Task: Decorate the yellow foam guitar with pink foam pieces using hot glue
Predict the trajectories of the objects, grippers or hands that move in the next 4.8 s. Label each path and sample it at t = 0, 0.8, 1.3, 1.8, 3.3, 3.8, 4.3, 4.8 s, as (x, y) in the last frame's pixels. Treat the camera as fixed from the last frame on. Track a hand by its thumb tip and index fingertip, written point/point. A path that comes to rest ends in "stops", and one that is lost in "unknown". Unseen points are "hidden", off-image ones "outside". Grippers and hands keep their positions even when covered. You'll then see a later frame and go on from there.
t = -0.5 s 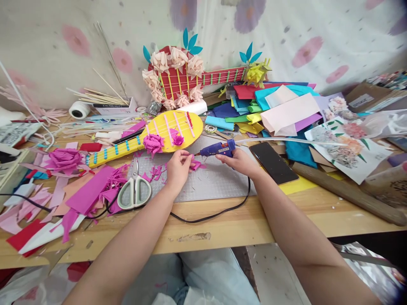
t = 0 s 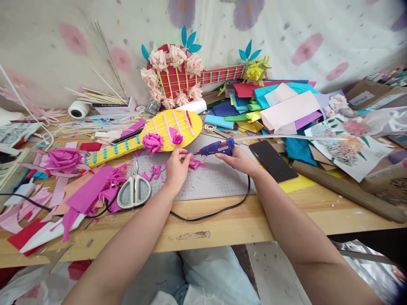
blue hot glue gun: (219, 147) (219, 147) (219, 147) (230, 137) stops
small pink foam piece: (189, 155) (190, 155) (190, 154) (190, 155) (186, 146) stops
left hand: (192, 154)/(187, 153) (192, 154)/(188, 153) (194, 155)/(190, 153) (192, 152)/(189, 152) (159, 138)/(165, 142) (158, 140)/(160, 142) (173, 154)/(170, 137) (180, 154)/(172, 137)
right hand: (214, 154)/(220, 158) (214, 155)/(220, 158) (214, 154)/(220, 157) (225, 142)/(231, 144) (184, 149)/(189, 151) (186, 148)/(188, 147) (185, 147)/(188, 144) (185, 150)/(186, 147)

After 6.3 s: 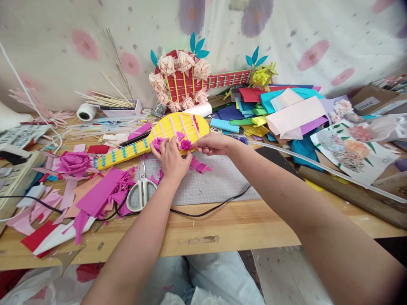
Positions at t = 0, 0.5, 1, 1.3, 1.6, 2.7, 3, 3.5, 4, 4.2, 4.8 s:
small pink foam petal: (202, 168) (202, 168) (202, 168) (202, 168) (208, 161) (208, 161) (208, 162) (203, 161) (204, 164) (206, 163) (202, 160)
left hand: (188, 152)/(178, 138) (186, 152)/(178, 137) (185, 151)/(177, 137) (185, 152)/(182, 137) (205, 166)/(210, 157) (205, 163)/(207, 159) (206, 162)/(206, 159) (202, 161)/(201, 157) (206, 164)/(204, 160) (212, 170)/(207, 160) (208, 163)/(201, 160)
right hand: (193, 148)/(196, 147) (192, 149)/(194, 149) (194, 148)/(193, 147) (208, 153)/(204, 150) (214, 163)/(210, 163) (209, 160)/(209, 160) (207, 161)/(208, 160) (218, 163)/(218, 159) (213, 166)/(210, 160) (210, 167)/(208, 161) (237, 158)/(241, 163)

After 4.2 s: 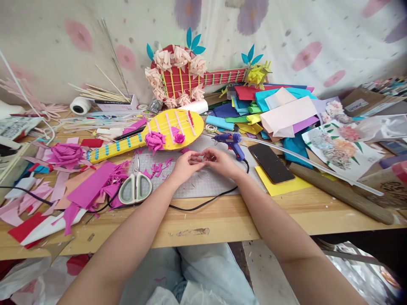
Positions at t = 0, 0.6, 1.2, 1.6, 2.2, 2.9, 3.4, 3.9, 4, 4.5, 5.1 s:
blue hot glue gun: (230, 140) (230, 140) (230, 139) (228, 139) (229, 137) (223, 148) (222, 148) (222, 148) (222, 148) (224, 146) (227, 141)
small pink foam petal: (200, 158) (195, 155) (196, 156) (196, 156) (194, 155) (190, 153) (190, 153) (190, 153) (190, 153) (191, 153) (173, 131)
left hand: (205, 165)/(200, 156) (201, 159)/(194, 155) (200, 159)/(195, 155) (199, 158)/(195, 154) (197, 157)/(190, 153) (196, 156)/(183, 153) (196, 156)/(183, 152) (196, 156)/(183, 152) (196, 156)/(183, 152) (199, 157)/(184, 153) (172, 135)/(158, 141)
right hand: (204, 162)/(201, 157) (229, 153)/(234, 158) (245, 134)/(248, 138) (242, 133)/(248, 140) (222, 146)/(226, 148) (219, 157)/(225, 161) (218, 158)/(225, 161) (218, 157)/(225, 160) (218, 157)/(224, 160) (219, 154)/(224, 158) (220, 148)/(226, 147)

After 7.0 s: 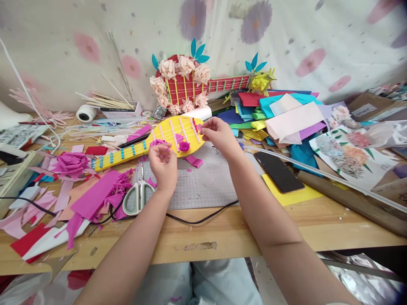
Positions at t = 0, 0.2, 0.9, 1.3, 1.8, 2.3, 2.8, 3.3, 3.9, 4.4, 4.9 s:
small pink foam petal: (199, 129) (198, 139) (191, 145) (187, 145) (187, 147) (187, 148) (187, 148) (187, 147) stops
left hand: (176, 151)/(166, 150) (189, 151)/(183, 134) (186, 146)/(182, 128) (186, 146)/(184, 132) (186, 148)/(185, 133) (185, 147)/(184, 133) (185, 147)/(183, 133) (185, 144)/(184, 132) (190, 151)/(189, 133) (189, 147)/(192, 130) (163, 124)/(164, 131)
right hand: (200, 132)/(203, 130) (200, 143)/(201, 139) (196, 147)/(193, 142) (193, 147)/(190, 143) (191, 149)/(190, 145) (194, 145)/(192, 142) (193, 149)/(190, 145) (193, 146)/(191, 143) (194, 147)/(194, 142) (201, 153)/(200, 150) (212, 175)/(214, 169)

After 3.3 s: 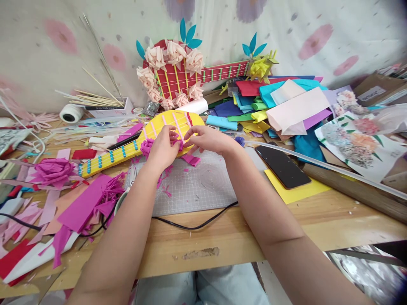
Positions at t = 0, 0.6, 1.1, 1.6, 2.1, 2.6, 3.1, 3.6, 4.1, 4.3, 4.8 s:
left hand: (180, 142)/(177, 129) (185, 150)/(183, 130) (183, 146)/(186, 126) (149, 121)/(152, 129) (165, 133)/(167, 131) (174, 133)/(176, 127) (176, 135)/(172, 135) (173, 135)/(173, 134) (174, 140)/(173, 140) (175, 141)/(173, 140) (173, 135)/(171, 135)
right hand: (188, 144)/(186, 141) (189, 145)/(188, 140) (196, 151)/(195, 148) (210, 174)/(212, 168) (220, 174)/(220, 174) (223, 171)/(222, 169) (244, 166)/(252, 172) (243, 160)/(250, 167) stops

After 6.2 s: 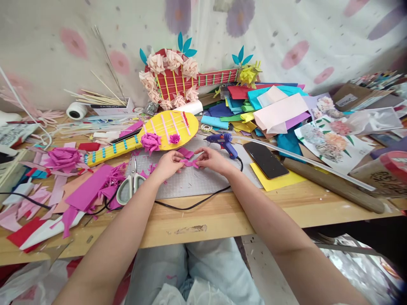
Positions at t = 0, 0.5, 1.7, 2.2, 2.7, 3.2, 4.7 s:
left hand: (189, 163)/(183, 158) (179, 163)/(184, 155) (180, 159)/(184, 149) (182, 156)/(184, 152) (182, 155)/(181, 145) (190, 158)/(186, 152) (185, 161)/(188, 150)
right hand: (195, 165)/(195, 155) (191, 162)/(193, 158) (192, 157)/(190, 158) (193, 155)/(191, 156) stops

